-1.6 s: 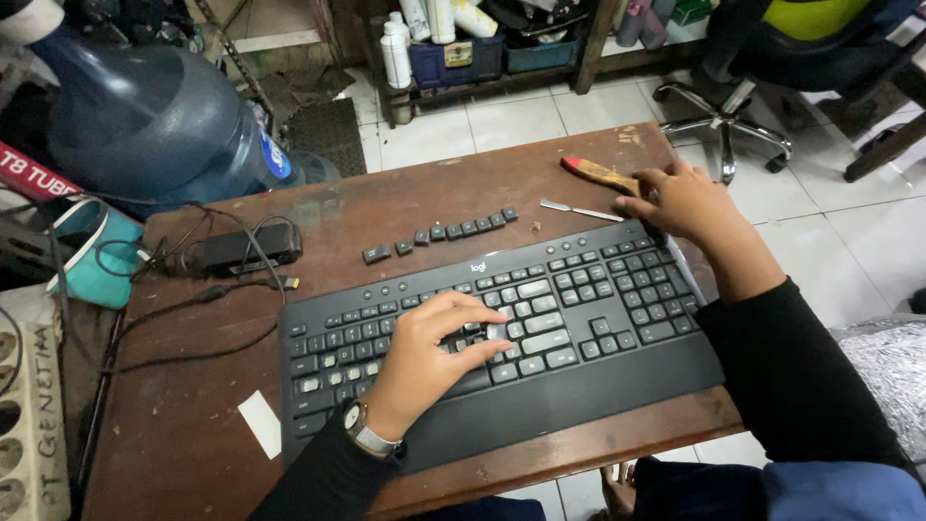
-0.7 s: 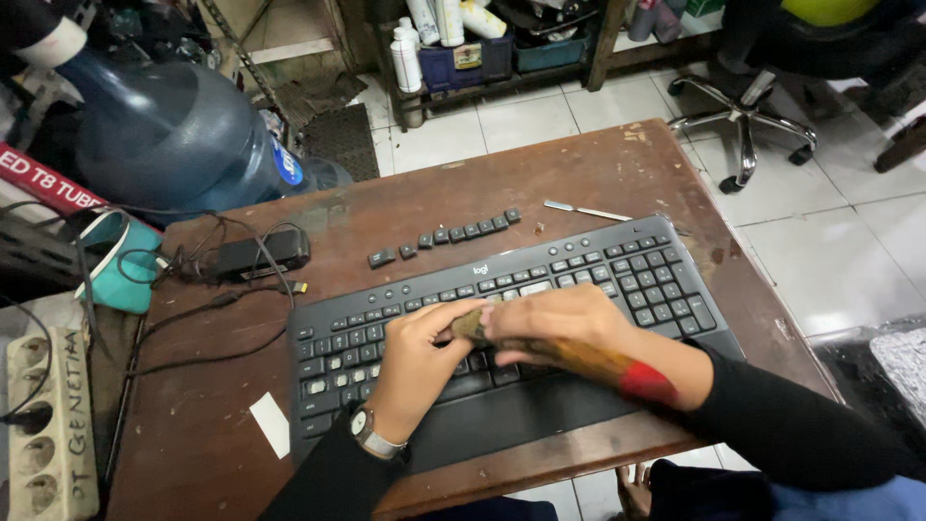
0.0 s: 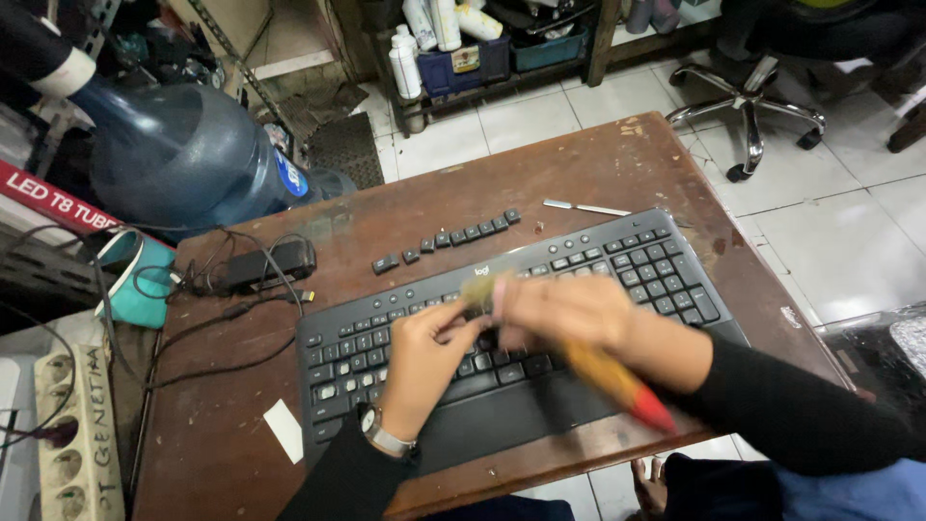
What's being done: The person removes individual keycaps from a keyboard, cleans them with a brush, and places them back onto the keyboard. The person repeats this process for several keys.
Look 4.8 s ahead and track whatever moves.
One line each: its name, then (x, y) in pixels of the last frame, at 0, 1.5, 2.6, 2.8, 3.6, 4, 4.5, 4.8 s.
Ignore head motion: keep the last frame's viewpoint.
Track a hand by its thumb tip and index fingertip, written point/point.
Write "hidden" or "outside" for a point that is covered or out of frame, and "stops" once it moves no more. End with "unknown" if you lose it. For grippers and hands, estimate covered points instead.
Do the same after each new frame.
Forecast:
wooden paintbrush with red tip: (567, 352) (598, 319) (567, 337) (606, 139) (631, 171) stops
black keycap: (476, 311) (484, 306) (480, 316) (478, 303) (493, 314) (479, 306) (482, 327) (483, 337)
left hand: (483, 322)/(474, 295) (484, 319)/(484, 301) (481, 326)/(481, 314) (480, 313)/(482, 293) (488, 317)/(506, 295) (469, 325)/(480, 293) (473, 336)/(475, 325) (474, 342)/(474, 334)
right hand: (510, 336)/(497, 310) (521, 304)/(517, 283) (505, 328)/(505, 319) (615, 180)/(601, 126) (495, 331)/(491, 304) (513, 303)/(499, 285) (497, 342)/(493, 330) (494, 344)/(493, 341)

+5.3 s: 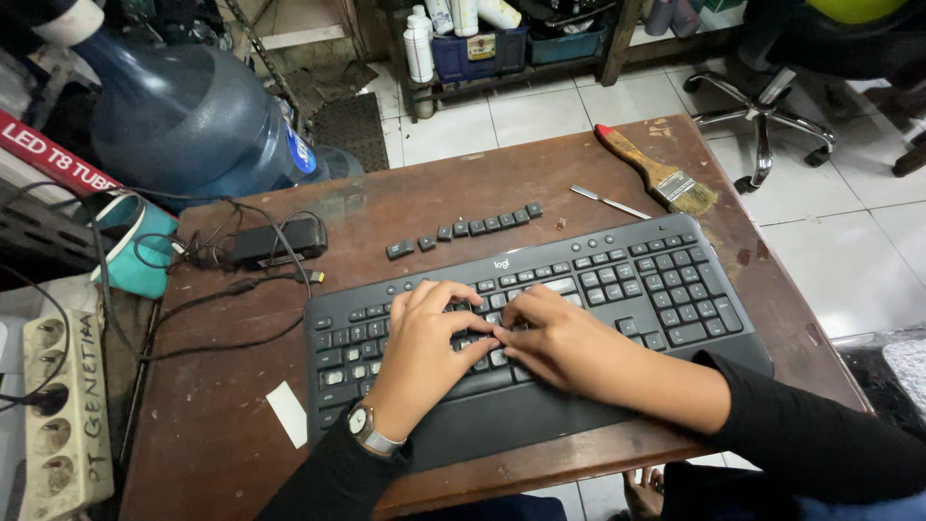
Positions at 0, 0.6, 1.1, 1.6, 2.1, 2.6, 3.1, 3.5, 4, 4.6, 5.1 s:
wooden paintbrush with red tip: (657, 171) (657, 171) (657, 171) (657, 171) (657, 171) (657, 171) (669, 104) (687, 272) (696, 268) (689, 290) (688, 225)
black keycap: (534, 210) (534, 210) (534, 210) (533, 209) (500, 291) (526, 257) (539, 226) hidden hidden hidden (553, 267)
left hand: (492, 345)/(491, 333) (446, 310)/(477, 302) (444, 309)/(479, 301) (443, 302)/(475, 295) (497, 323)/(495, 283) (525, 273)/(519, 223) (540, 241)/(536, 200) (555, 279)/(551, 244) (554, 287)/(554, 250) (550, 283)/(553, 251) (561, 284)/(552, 248)
right hand: (507, 349)/(506, 348) (510, 349)/(517, 350) (508, 352)/(515, 352) (555, 229)/(534, 183) (521, 316)/(507, 293) (590, 186)/(604, 136) (647, 157)/(687, 121) (589, 312)/(610, 260) (594, 303)/(614, 261) (588, 331)/(608, 279) (602, 246)/(627, 219)

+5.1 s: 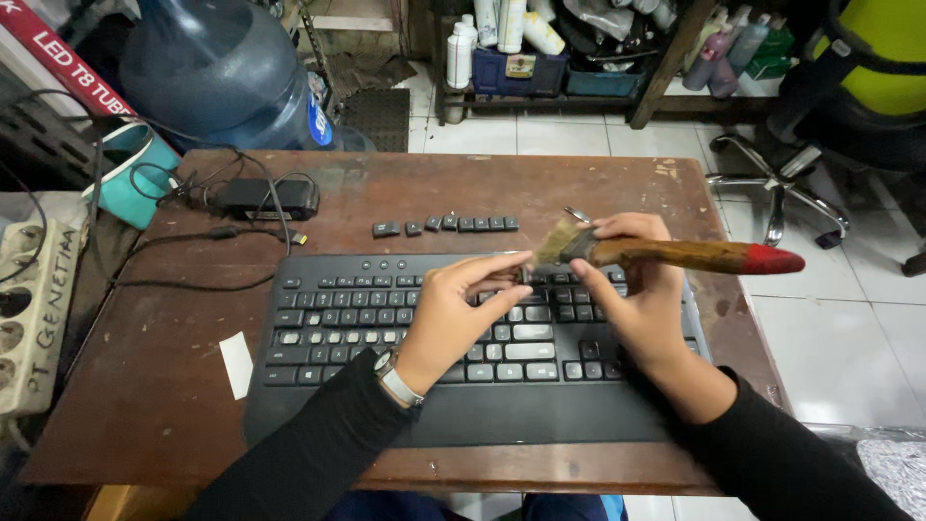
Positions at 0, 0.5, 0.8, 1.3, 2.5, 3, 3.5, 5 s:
wooden paintbrush with red tip: (658, 253) (648, 303) (649, 297) (631, 274) (680, 151) (626, 206) (637, 220) (637, 220)
black keycap: (524, 274) (514, 279) hidden hidden (487, 265) (479, 270) (458, 307) (439, 336)
left hand: (529, 292)/(527, 254) (521, 290)/(531, 242) (519, 291)/(529, 256) (526, 301)/(523, 280) (490, 271)/(498, 247) (472, 282)/(488, 250) (459, 320)/(472, 299) (430, 339)/(434, 325)
right hand: (576, 262)/(606, 241) (544, 330)/(573, 286) (547, 311)/(576, 280) (547, 294)/(570, 263) (662, 208)/(705, 139) (608, 222)/(601, 212) (471, 311)/(467, 300) (453, 341)/(456, 326)

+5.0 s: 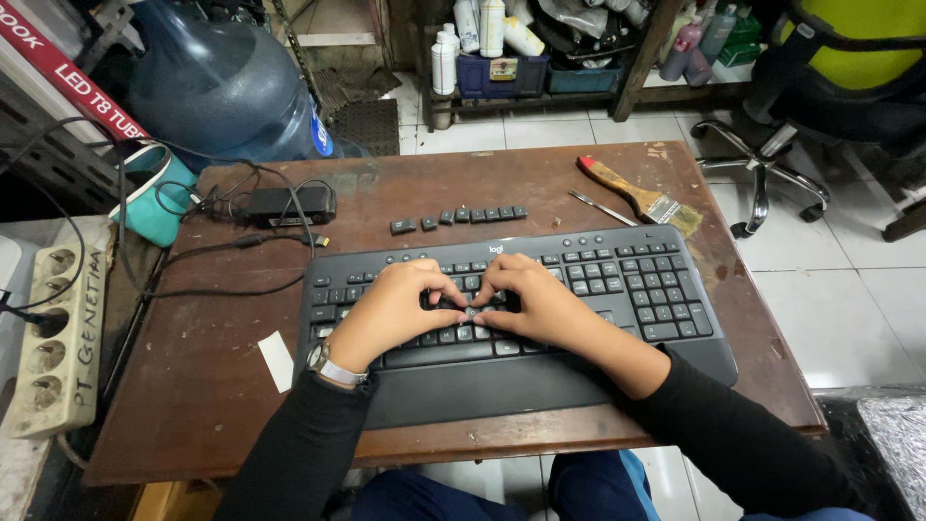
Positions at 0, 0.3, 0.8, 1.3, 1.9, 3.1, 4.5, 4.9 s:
left hand: (458, 320)/(460, 307) (460, 318)/(461, 308) (463, 321)/(465, 309) (452, 297)/(455, 290) (461, 320)/(461, 309) (457, 311)/(460, 307) (459, 319)/(461, 309) (459, 318)/(459, 308)

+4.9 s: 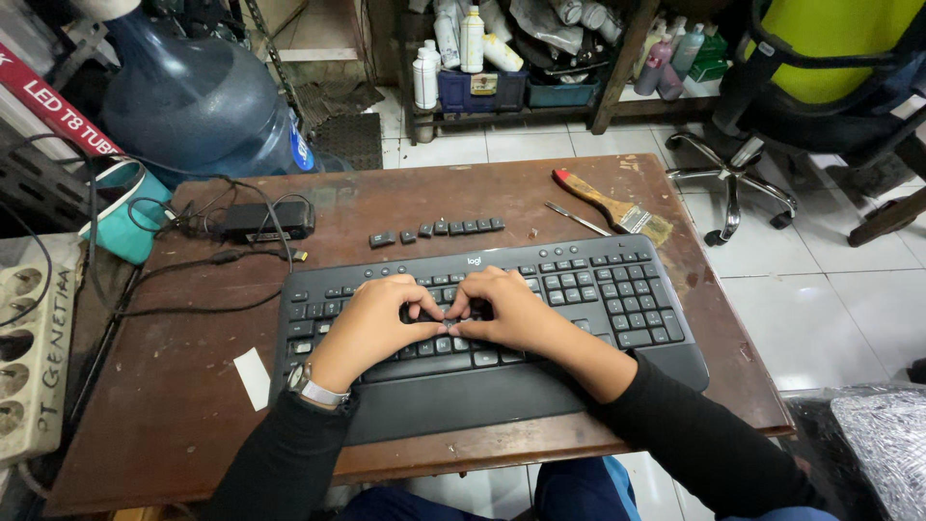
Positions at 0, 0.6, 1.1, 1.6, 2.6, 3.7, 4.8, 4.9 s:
black keycap: (496, 223) (496, 223) (496, 223) (496, 223) (496, 223) (496, 223) (476, 240) (478, 242)
left hand: (438, 331)/(438, 320) (432, 317)/(434, 314) (432, 323)/(435, 319) (437, 327)/(438, 320) (437, 327)/(437, 324) (436, 218)/(439, 207) (475, 251)/(479, 218) (479, 252)/(483, 222)
right hand: (452, 334)/(455, 317) (455, 328)/(454, 312) (454, 332)/(450, 318) (454, 332)/(452, 320) (457, 330)/(464, 332) (513, 229)/(507, 213) (617, 219)/(638, 208) (612, 225)/(642, 203)

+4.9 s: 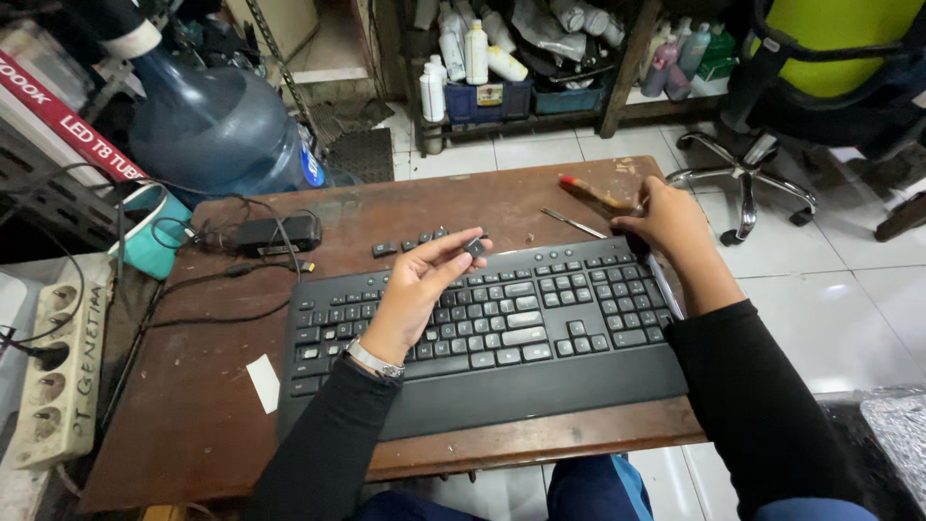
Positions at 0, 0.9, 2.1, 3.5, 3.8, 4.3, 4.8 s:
wooden paintbrush with red tip: (613, 204) (596, 265) (591, 289) (586, 288) (589, 292) (609, 255) (583, 289)
black keycap: (475, 247) (483, 254) (490, 258) hidden hidden (498, 279) (482, 263)
left hand: (472, 257)/(476, 229) (476, 256)/(477, 233) (489, 267)/(489, 245) (485, 279)/(494, 259) (486, 279)/(495, 259) (494, 286)/(506, 265) (481, 270)/(488, 247)
right hand: (613, 227)/(642, 205) (531, 270)/(530, 249) (594, 288)/(529, 282) (549, 289)/(522, 282) (559, 302)/(524, 292) (574, 241)/(546, 244) (529, 293)/(514, 287)

